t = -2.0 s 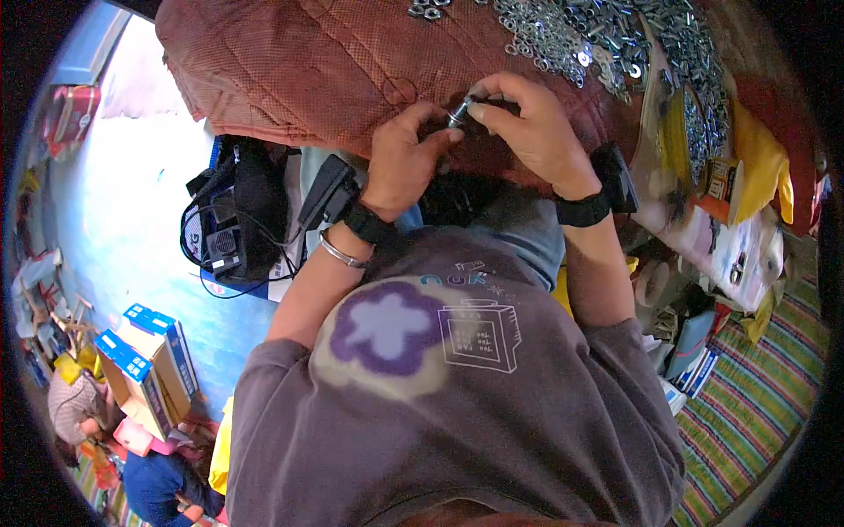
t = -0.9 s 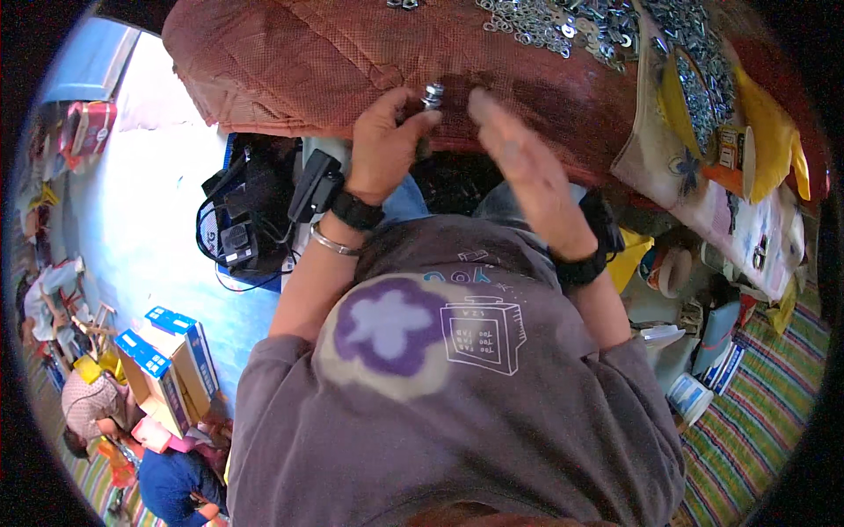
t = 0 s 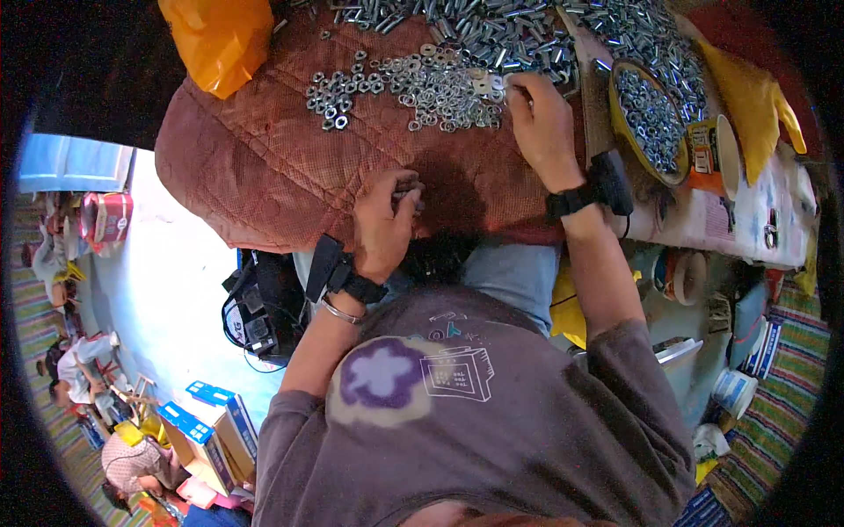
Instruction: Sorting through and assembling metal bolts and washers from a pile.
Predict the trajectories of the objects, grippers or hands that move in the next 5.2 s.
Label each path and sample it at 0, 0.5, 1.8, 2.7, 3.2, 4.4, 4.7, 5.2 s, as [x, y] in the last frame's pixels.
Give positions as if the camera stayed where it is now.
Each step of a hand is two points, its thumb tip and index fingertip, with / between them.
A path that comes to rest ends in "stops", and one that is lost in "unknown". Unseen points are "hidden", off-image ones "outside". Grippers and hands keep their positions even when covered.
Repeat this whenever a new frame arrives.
bunch of sleeved steel bolts: hidden hidden hidden hidden [411, 48] [397, 35] [384, 31] [371, 31]
left hand: [414, 193]/[412, 175] [415, 145]/[414, 129] [403, 58]/[403, 37] [416, 37]/[413, 27] [395, 39]/[394, 26] [391, 32]/[390, 31] [392, 30]/[395, 32] [373, 23]/[381, 20]
right hand: [511, 95]/[514, 83] [498, 73]/[505, 60] [466, 38]/[469, 37] [418, 22]/[420, 21] [428, 49]/[426, 45] [416, 43]/[420, 37] [406, 35]/[412, 37] [441, 11]/[444, 16]

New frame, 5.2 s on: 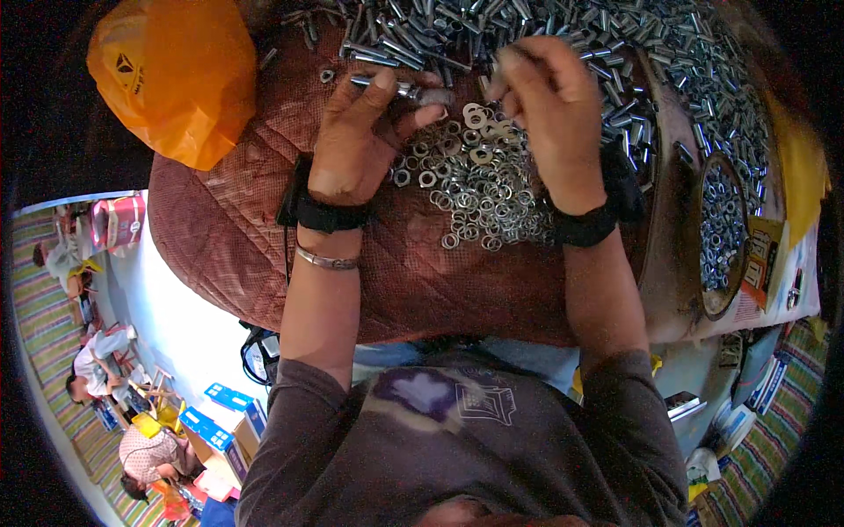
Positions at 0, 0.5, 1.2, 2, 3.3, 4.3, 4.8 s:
bunch of sleeved steel bolts: [389, 87] [413, 74] [445, 58] [389, 58] hidden [424, 72] [392, 63]
left hand: [391, 76]/[403, 68] [428, 63]/[432, 50] [473, 73]/[468, 56] [430, 55]/[414, 54] [420, 63]/[403, 62] [447, 89]/[430, 72] [430, 62]/[425, 54]
right hand: [496, 63]/[497, 68] [545, 44]/[537, 43] [501, 76]/[500, 71] [517, 67]/[511, 63] [535, 52]/[528, 53] [493, 60]/[502, 49] [494, 74]/[485, 58]

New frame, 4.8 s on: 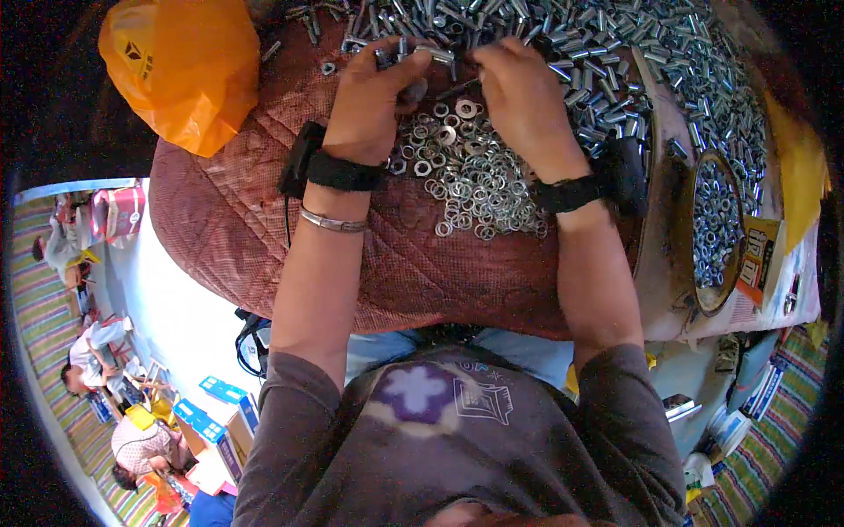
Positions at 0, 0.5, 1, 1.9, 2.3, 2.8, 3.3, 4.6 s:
bunch of sleeved steel bolts: [392, 57] [374, 55] [372, 53] [388, 54] [403, 58] [420, 65] [376, 51] [387, 60]
short steel sleeve: [437, 55] [417, 51] [418, 48] [430, 55] [447, 66] [458, 76] hidden hidden
threaded steel bolt: [456, 88] [464, 53] [468, 65] [468, 53] [461, 70] [454, 81] hidden hidden
left hand: [428, 57]/[424, 49] [406, 50]/[406, 43] [403, 52]/[401, 44] [418, 55]/[414, 52] [430, 53]/[428, 54] [435, 68]/[440, 64] [406, 46]/[403, 47] [418, 63]/[414, 55]
right hand: [491, 70]/[482, 55] [487, 69]/[490, 58] [497, 58]/[501, 56] [497, 58]/[501, 57] [471, 74]/[484, 71] [449, 73]/[468, 74] [464, 85]/[473, 73] [532, 55]/[536, 57]

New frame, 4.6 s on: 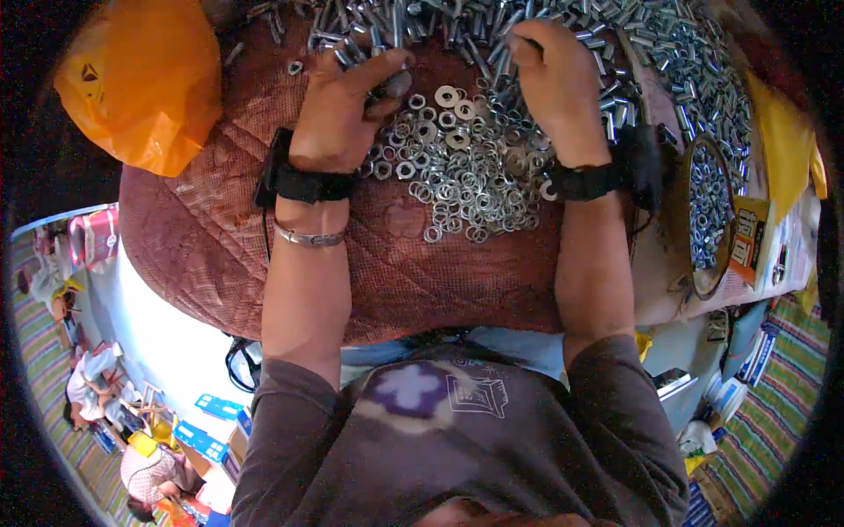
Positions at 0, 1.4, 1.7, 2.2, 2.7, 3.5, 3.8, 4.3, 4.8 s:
bunch of sleeved steel bolts: [359, 53] [397, 61] [403, 62] [367, 47] [371, 52] [336, 48] [384, 65] [361, 51] [356, 51]
steel bolt with sleeve: [506, 57] [454, 54] [464, 54] hidden hidden hidden hidden hidden hidden
threaded steel bolt: hidden hidden hidden hidden hidden [458, 68] [424, 64] [440, 64] [437, 53]
left hand: [393, 53]/[388, 45] [441, 83]/[427, 57] [451, 86]/[436, 62] [408, 56]/[399, 46] [404, 51]/[398, 46] [381, 38]/[371, 33] [419, 70]/[397, 54] [403, 58]/[397, 52] [398, 52]/[390, 42]
right hand: [517, 40]/[519, 42] [466, 59]/[464, 44] [452, 67]/[455, 56] [491, 32]/[497, 29] [487, 72]/[498, 53] [478, 77]/[482, 64] [451, 78]/[457, 66] [521, 50]/[525, 37] [535, 74]/[540, 50]

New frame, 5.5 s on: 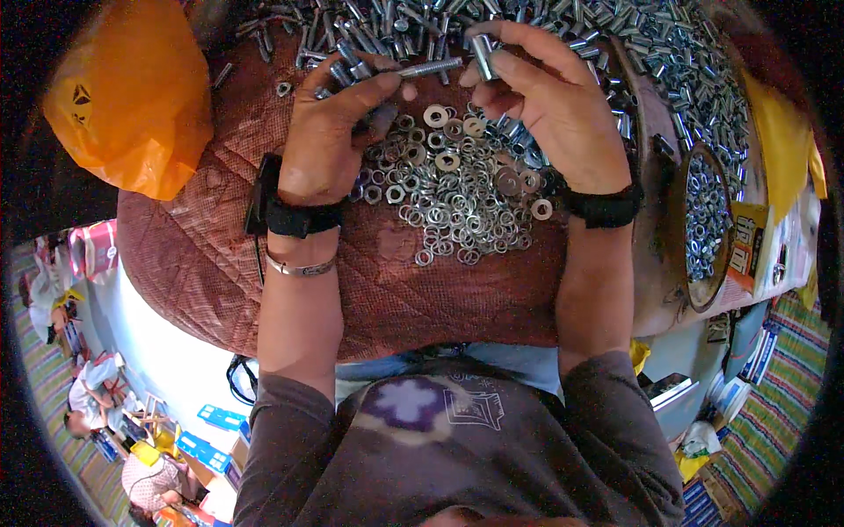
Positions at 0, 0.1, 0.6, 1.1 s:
right hand: [506, 57]/[479, 40] [505, 56]/[475, 34] [502, 56]/[476, 39] [488, 46]/[485, 30]

